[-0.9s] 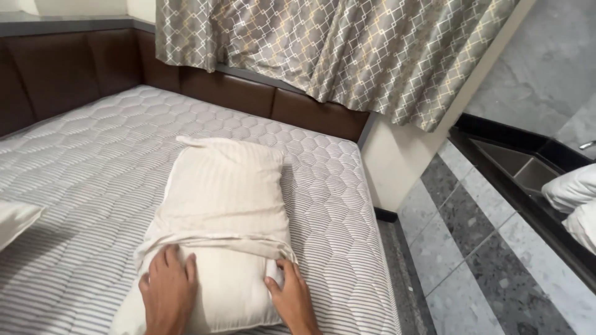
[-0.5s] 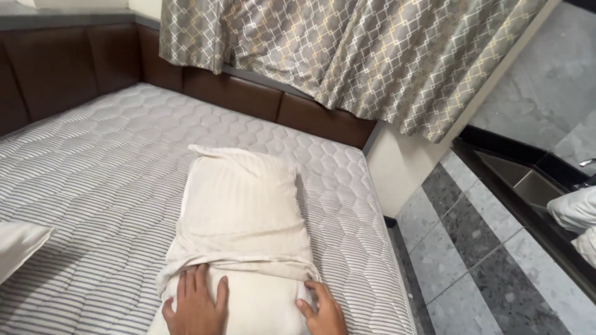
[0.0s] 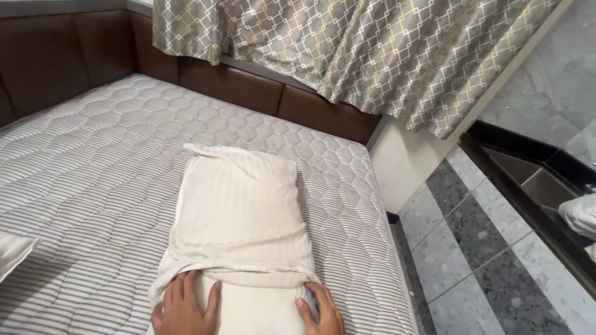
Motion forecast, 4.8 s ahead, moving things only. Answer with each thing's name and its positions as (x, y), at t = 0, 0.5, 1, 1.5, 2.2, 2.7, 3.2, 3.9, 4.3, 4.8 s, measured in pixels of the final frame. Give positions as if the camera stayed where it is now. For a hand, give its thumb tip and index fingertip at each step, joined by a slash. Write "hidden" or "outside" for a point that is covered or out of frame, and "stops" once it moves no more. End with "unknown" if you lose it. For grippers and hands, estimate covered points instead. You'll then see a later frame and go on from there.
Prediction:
cream striped pillowcase: (238, 219) (246, 223) (235, 224) (241, 221) (244, 222) (236, 218) (234, 222) (244, 219) (244, 231) (249, 241)
left hand: (217, 287)/(188, 271) (201, 293)/(168, 283) (203, 280)/(180, 262) (216, 270)/(193, 252) (281, 322)/(258, 283) (273, 327)/(279, 300) outside/(269, 320) outside/(274, 330) outside outside
right hand: (301, 299)/(309, 285) (301, 299)/(312, 284) (275, 286)/(287, 263) (275, 275)/(285, 253) (305, 286)/(309, 263) (308, 291)/(308, 282) (306, 279)/(302, 275) (303, 280)/(304, 248) (232, 304)/(246, 259) (213, 295)/(199, 269)

